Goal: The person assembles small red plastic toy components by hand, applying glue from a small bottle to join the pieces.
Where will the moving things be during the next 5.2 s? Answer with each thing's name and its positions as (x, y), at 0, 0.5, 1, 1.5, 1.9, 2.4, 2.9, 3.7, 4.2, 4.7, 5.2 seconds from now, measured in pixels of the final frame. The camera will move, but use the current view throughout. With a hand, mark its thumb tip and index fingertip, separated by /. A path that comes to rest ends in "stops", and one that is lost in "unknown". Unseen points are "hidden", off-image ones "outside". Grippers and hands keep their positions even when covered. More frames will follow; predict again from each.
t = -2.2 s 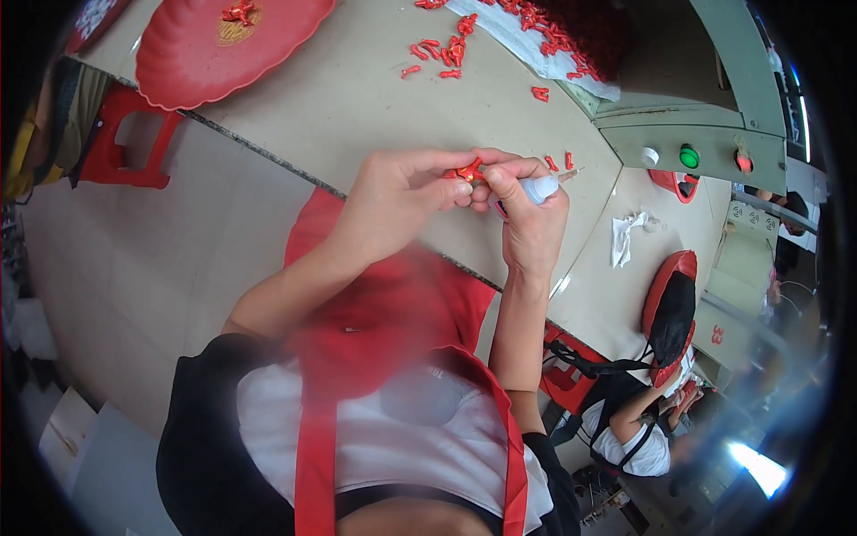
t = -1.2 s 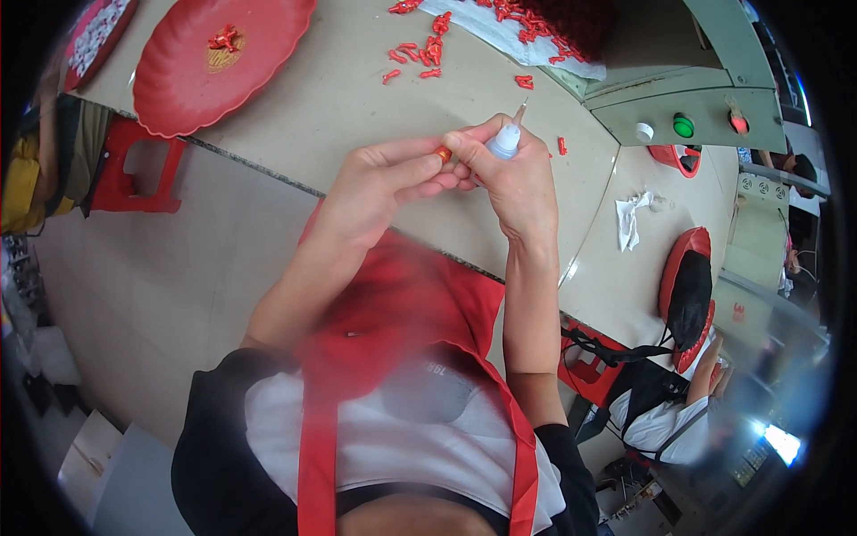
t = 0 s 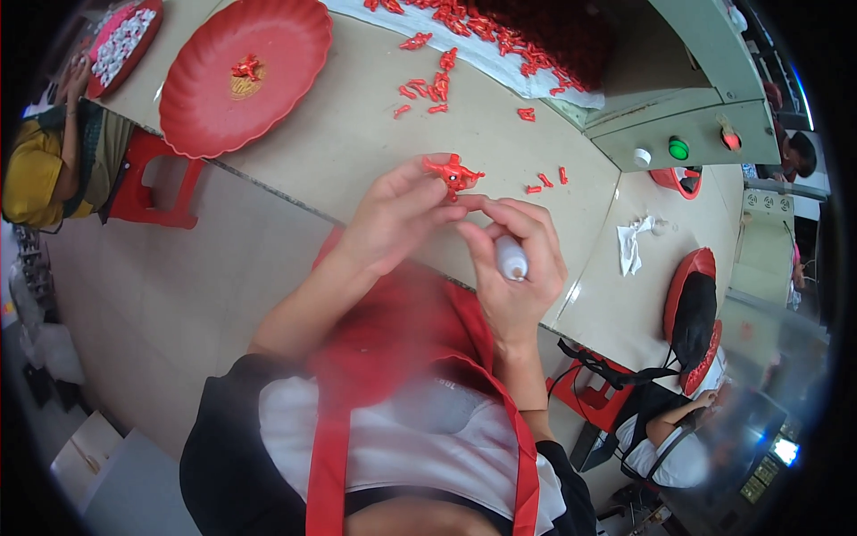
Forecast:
small white glue bottle: (510, 257) (522, 246) (539, 253) (585, 261) (589, 279) (574, 289) (570, 284) stops
assembled red toy figure: (454, 174) (257, 58) (264, 75) stops
red toy torso: (439, 86) (439, 86) (478, 130) (518, 185) (500, 184) (512, 191) stops
left hand: (439, 183)/(454, 161) (257, 74)/(251, 65) (445, 75)/(440, 49) (491, 181)/(519, 168) (489, 178)/(519, 171) (497, 187)/(520, 184) (498, 190)/(519, 185) (499, 191)/(520, 189) (491, 188)/(514, 186) stops
right hand: (464, 223)/(490, 210) (485, 223)/(501, 212) (508, 238)/(525, 217) (572, 260)/(592, 236) (582, 279)/(603, 254) (542, 274)/(586, 258) (544, 270)/(577, 251) stops

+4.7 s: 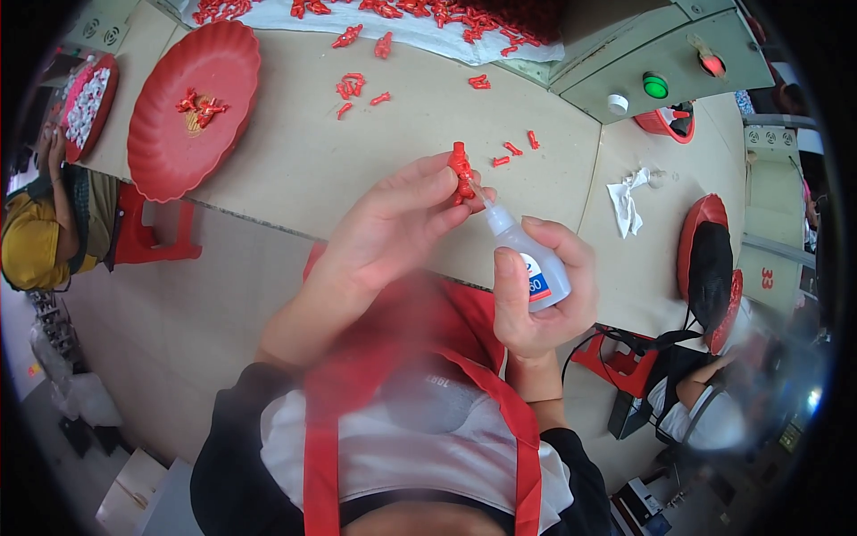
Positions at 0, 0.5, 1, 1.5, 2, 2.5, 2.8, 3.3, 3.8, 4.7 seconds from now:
small white glue bottle: (530, 265) (533, 262) (530, 256) (561, 188) (550, 167) (560, 215) (550, 237) (545, 250) (529, 272) (540, 274)
red toy torso: (461, 172) (461, 171) (455, 170) (431, 165) (450, 179) (467, 188) (471, 192) (472, 194) (466, 204) (457, 232)
small red toy limb: (513, 149) (513, 149) (513, 149) (513, 149) (517, 152) (494, 196) (489, 201) (486, 207) (477, 215) (473, 242)
left hand: (436, 172)/(463, 163) (435, 173)/(464, 163) (427, 169)/(451, 160) (409, 164)/(431, 153) (425, 171)/(448, 160) (447, 184)/(461, 166) (450, 189)/(466, 167) (458, 204)/(473, 177) (451, 210)/(466, 191) (439, 246)/(450, 226)
right hand: (500, 252)/(534, 224) (502, 248)/(537, 220) (499, 240)/(531, 210) (539, 175)/(543, 154) (517, 158)/(516, 158) (506, 212)/(502, 195) (492, 219)/(502, 207) (493, 220)/(504, 213) (484, 226)/(494, 222) (482, 248)/(492, 246)

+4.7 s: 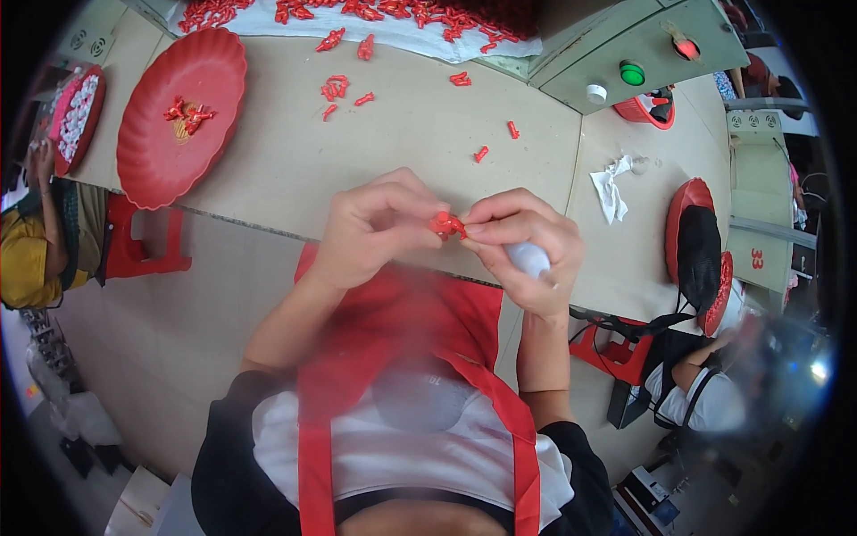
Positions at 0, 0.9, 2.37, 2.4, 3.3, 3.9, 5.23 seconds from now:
small white glue bottle: (529, 259) (509, 190) (513, 253) (509, 253) (496, 245) (492, 248) (391, 88)
red toy torso: (445, 224) (430, 210) (415, 166) (416, 167) (415, 173) (416, 175) (315, 157)
small red toy limb: (461, 229) (445, 202) hidden hidden hidden hidden hidden
left hand: (428, 238)/(437, 218) (415, 213)/(440, 192) (422, 187)/(408, 160) (423, 187)/(407, 161) (422, 194)/(406, 166) (424, 196)/(410, 169) (317, 173)/(315, 152)
right hand: (470, 237)/(480, 234) (454, 207)/(458, 197) (484, 248)/(519, 209) (482, 248)/(516, 210) (463, 235)/(496, 206) (460, 240)/(494, 210) (378, 104)/(388, 86)

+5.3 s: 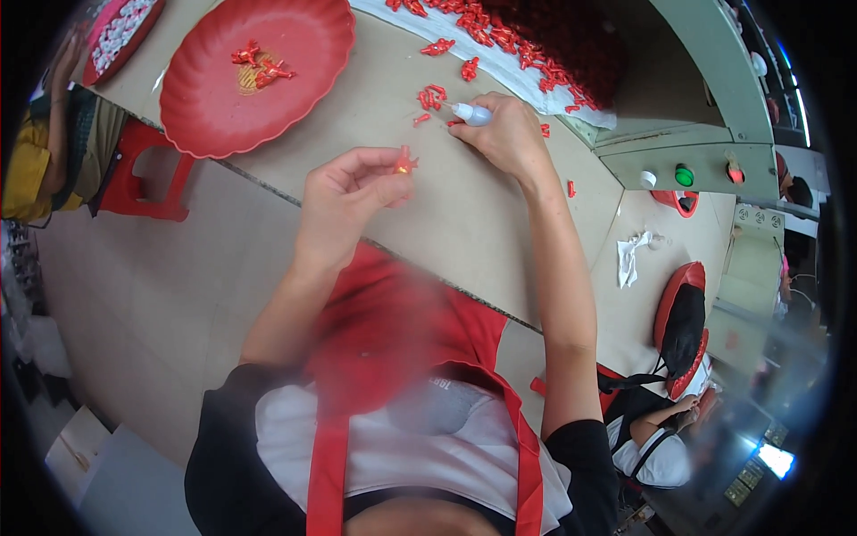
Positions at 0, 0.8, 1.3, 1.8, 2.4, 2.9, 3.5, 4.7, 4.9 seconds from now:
small white glue bottle: (475, 115) (542, 226) (481, 248) (561, 263) (601, 321) (587, 351) (585, 302) (563, 318) (576, 307)
red toy torso: (403, 162) (432, 156) (437, 205) (454, 230) (558, 247) (547, 283) (533, 260) stops
small red toy limb: hidden hidden hidden hidden hidden (557, 257) (533, 234) (523, 233) (528, 238)
small red toy limb: (454, 123) (471, 254) (490, 254) (514, 253) (565, 276) (561, 310) (545, 271) (537, 276) (538, 274)
left hand: (404, 180)/(403, 155) (437, 178)/(430, 148) (438, 233)/(430, 193) (460, 258)/(452, 212) (547, 267)/(566, 234) (531, 293)/(556, 267) (518, 266)/(537, 249) (508, 265)/(528, 246) (518, 272)/(533, 254)
right hand: (459, 127)/(471, 111) (509, 226)/(512, 222) (481, 251)/(482, 239) (519, 258)/(519, 248) (566, 288)/(580, 284) (558, 318)/(578, 321) (552, 282)/(558, 279) (539, 286)/(556, 284) (542, 285)/(553, 285)

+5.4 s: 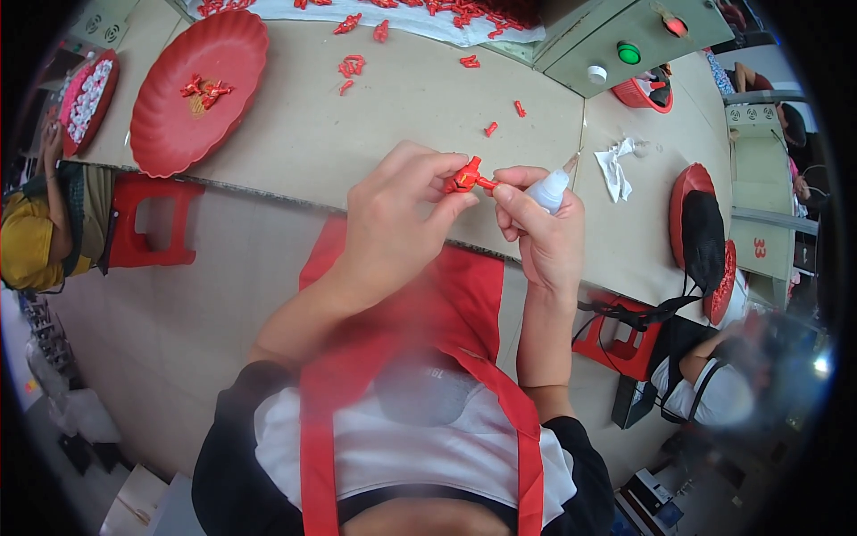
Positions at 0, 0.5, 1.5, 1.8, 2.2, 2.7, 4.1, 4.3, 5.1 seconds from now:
small white glue bottle: (548, 193) (519, 221) (547, 197) (528, 224) (531, 202) (524, 217) (480, 112) (470, 104) (448, 93)
red toy torso: (466, 176) (459, 168) (463, 172) (462, 172) (459, 170) (461, 170) (438, 152) (431, 149) (409, 140)
left hand: (468, 194)/(462, 162) (451, 182)/(457, 151) (454, 183)/(456, 154) (457, 185)/(458, 157) (459, 183)/(457, 154) (460, 182)/(459, 156) (436, 162)/(435, 148) (427, 157)/(428, 146) (405, 147)/(406, 135)
right hand: (505, 189)/(500, 181) (487, 196)/(493, 178) (492, 190)/(495, 181) (492, 191)/(499, 180) (485, 192)/(496, 174) (484, 189)/(494, 180) (444, 144)/(454, 137) (437, 137)/(444, 131) (417, 139)/(423, 125)

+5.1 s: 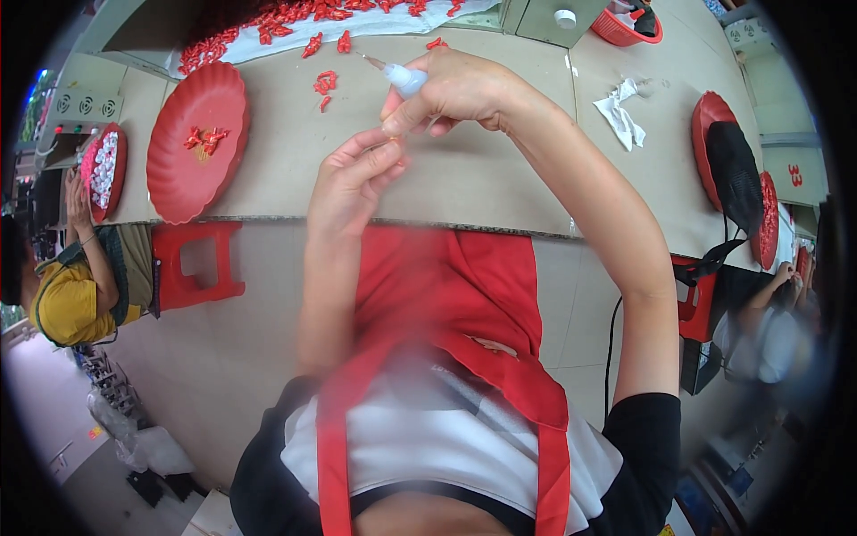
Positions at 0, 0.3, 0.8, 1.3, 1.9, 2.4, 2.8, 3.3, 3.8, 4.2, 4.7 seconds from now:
small white glue bottle: (408, 82) (411, 76) (400, 62) (506, 122) (516, 179) (494, 184) (494, 186) (490, 188) stops
red toy torso: (394, 137) (395, 133) (388, 130) (404, 85) (416, 110) (409, 120) stops
left hand: (389, 145)/(391, 132) (390, 143)/(391, 128) (379, 138)/(388, 121) (409, 99)/(399, 75) (419, 129)/(412, 100) (418, 142)/(401, 110) stops
right hand: (389, 134)/(397, 119) (388, 128)/(397, 113) (370, 107)/(385, 108) (466, 136)/(466, 106) (486, 176)/(516, 133) (465, 177)/(492, 138) (473, 179)/(490, 138) (468, 180)/(483, 141) (469, 181)/(481, 143) (464, 178)/(483, 139) (459, 183)/(479, 145)

